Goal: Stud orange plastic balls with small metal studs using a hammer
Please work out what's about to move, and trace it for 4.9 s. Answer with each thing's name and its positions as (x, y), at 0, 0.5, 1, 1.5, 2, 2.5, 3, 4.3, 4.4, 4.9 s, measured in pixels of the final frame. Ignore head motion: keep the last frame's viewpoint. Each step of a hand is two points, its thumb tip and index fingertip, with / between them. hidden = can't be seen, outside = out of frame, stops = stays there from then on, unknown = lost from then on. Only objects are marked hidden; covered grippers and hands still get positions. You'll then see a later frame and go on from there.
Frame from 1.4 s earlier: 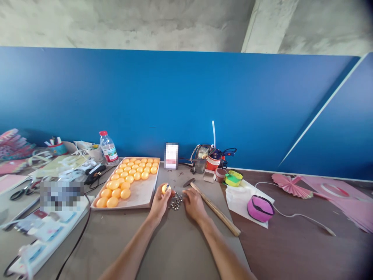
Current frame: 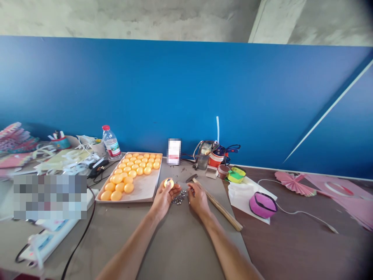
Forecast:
orange plastic ball: (168, 184) (180, 197) (200, 253) hidden hidden hidden hidden hidden hidden hidden
left hand: (171, 183)/(173, 180) (184, 196)/(187, 196) (210, 271)/(212, 266) outside (185, 218)/(186, 218) (185, 216)/(188, 215) (177, 193)/(178, 193) (177, 187)/(178, 190) (177, 187)/(178, 190) (174, 181)/(174, 186)
right hand: (190, 189)/(186, 185) (191, 188)/(187, 185) (193, 186)/(189, 183) (194, 187)/(189, 184) (193, 186)/(189, 184) (193, 186)/(189, 184) (189, 191)/(184, 186) (185, 192)/(181, 193) (186, 191)/(182, 194) (190, 186)/(184, 186)

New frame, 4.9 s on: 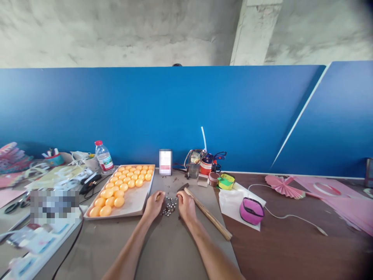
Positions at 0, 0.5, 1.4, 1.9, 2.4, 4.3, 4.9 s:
orange plastic ball: hidden (160, 193) (165, 192) (168, 194) (169, 194) (169, 196) (165, 192)
left hand: (165, 192)/(166, 197) (163, 192)/(164, 186) (167, 193)/(166, 183) (167, 193)/(169, 188) (168, 193)/(172, 192) (172, 197)/(171, 193) (165, 191)/(168, 191)
right hand: (181, 196)/(176, 196) (181, 194)/(177, 194) (178, 194)/(176, 194) (174, 196)/(175, 196) (173, 197)/(174, 197) (173, 197)/(175, 199) (173, 208)/(172, 204)

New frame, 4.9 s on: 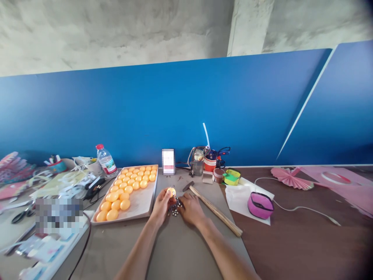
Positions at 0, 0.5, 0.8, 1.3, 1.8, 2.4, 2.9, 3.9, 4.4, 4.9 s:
left hand: (170, 191)/(174, 191) (172, 192)/(174, 189) (174, 194)/(175, 189) (176, 196)/(177, 190) (176, 196)/(177, 190) (176, 196)/(177, 190) (178, 198)/(178, 190) (172, 193)/(173, 188) stops
right hand: (180, 208)/(179, 203) (182, 196)/(178, 198) (183, 193)/(181, 192) (181, 194)/(182, 196) (181, 195)/(181, 197) (180, 196)/(180, 199) (181, 197)/(180, 198) (183, 203)/(180, 203) (188, 198)/(183, 191) (186, 198)/(182, 199)

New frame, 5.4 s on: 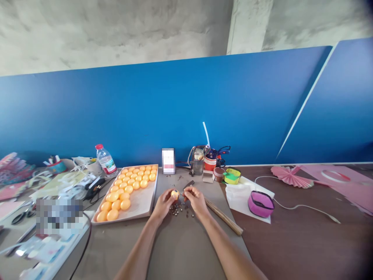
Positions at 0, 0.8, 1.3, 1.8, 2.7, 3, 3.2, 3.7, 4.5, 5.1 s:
left hand: (176, 195)/(177, 190) (178, 197)/(178, 191) (180, 199)/(180, 192) (180, 199)/(180, 192) (180, 200)/(180, 192) (181, 200)/(181, 193) (179, 198)/(179, 191) (172, 194)/(171, 186) stops
right hand: (185, 192)/(185, 191) (181, 195)/(181, 195) (181, 198)/(181, 199) (182, 199)/(182, 200) (181, 200)/(181, 200) (181, 200)/(183, 199) (183, 194)/(185, 196) (189, 200)/(182, 197) (187, 199)/(184, 199) (182, 196)/(183, 197)

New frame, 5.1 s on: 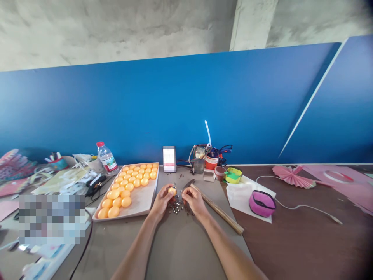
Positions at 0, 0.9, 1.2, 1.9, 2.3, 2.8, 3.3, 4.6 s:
right hand: (183, 194)/(184, 195) (180, 196)/(180, 197) (180, 196)/(180, 197) (181, 196)/(180, 198) (183, 196)/(181, 197) (183, 195)/(180, 198) (193, 192)/(188, 190) (205, 197)/(200, 196)

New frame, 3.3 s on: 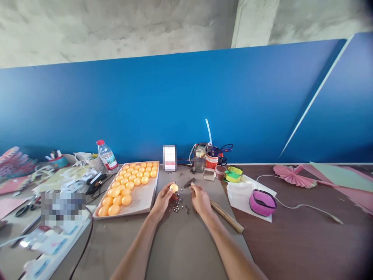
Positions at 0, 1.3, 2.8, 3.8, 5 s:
wooden-handled hammer: (215, 206) (217, 205) (216, 205) (204, 206) (204, 206)
right hand: (193, 191)/(188, 189) (206, 196)/(200, 195) (201, 196)/(199, 197) (186, 191)/(186, 192) (181, 196)/(180, 197)

